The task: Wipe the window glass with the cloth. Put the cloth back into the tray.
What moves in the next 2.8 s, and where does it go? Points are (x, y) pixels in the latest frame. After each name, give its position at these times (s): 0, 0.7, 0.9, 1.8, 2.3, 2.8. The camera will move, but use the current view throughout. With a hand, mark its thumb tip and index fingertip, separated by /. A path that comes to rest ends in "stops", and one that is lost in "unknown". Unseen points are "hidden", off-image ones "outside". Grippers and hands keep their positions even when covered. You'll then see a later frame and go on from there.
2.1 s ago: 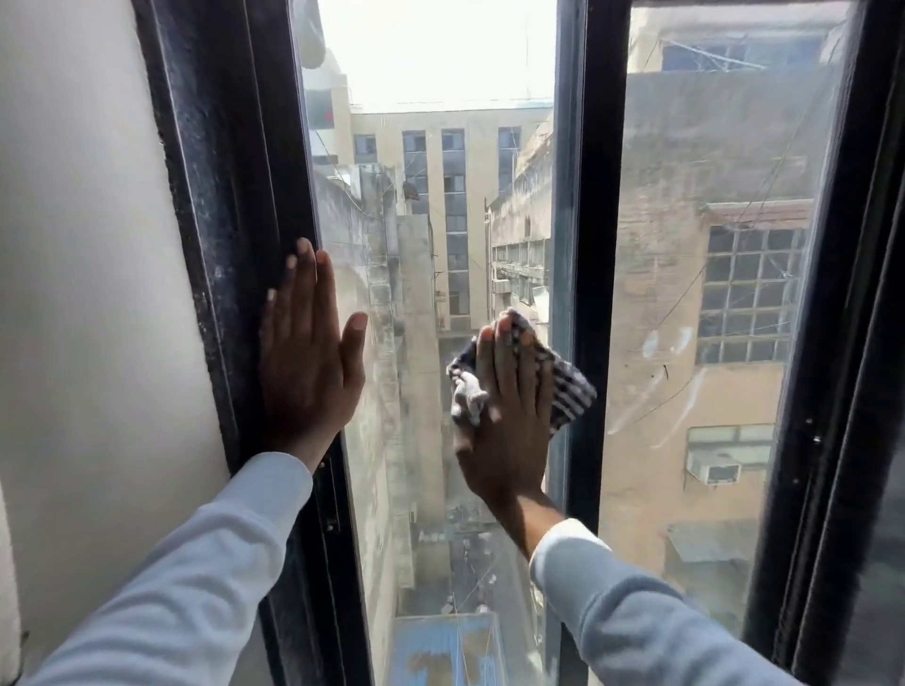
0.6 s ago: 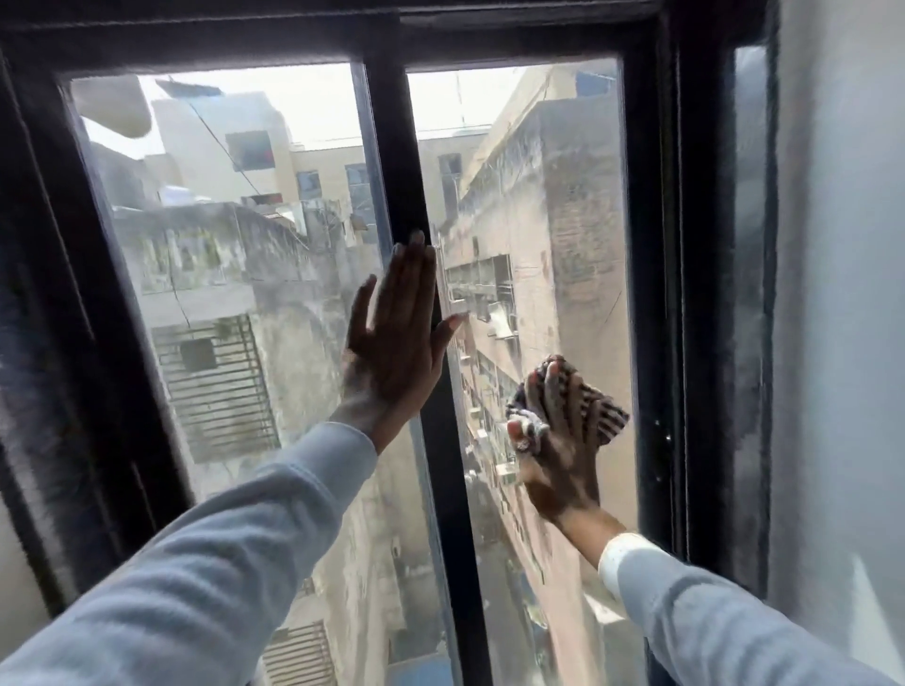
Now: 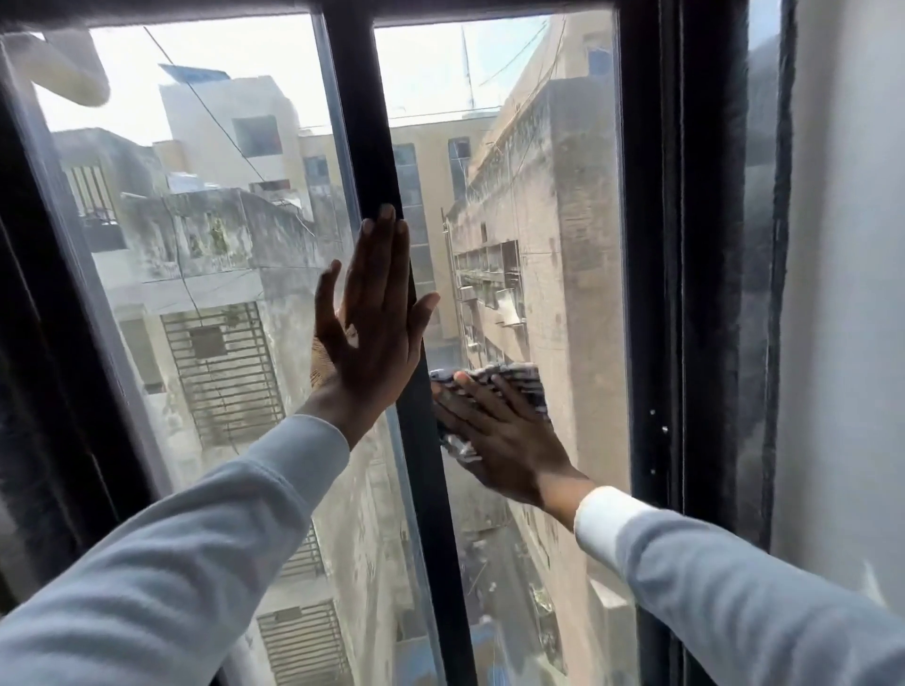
blue and white checkered cloth: (489, 406) (540, 422) (565, 274) (477, 415) outside hidden
left hand: (427, 289)/(394, 221) (426, 290)/(393, 224) (427, 295)/(394, 227) (353, 311)/(377, 354) outside unknown
right hand: (457, 437)/(433, 396) (483, 444)/(500, 385) (512, 302)/(521, 241) (556, 339)/(540, 392) outside unknown

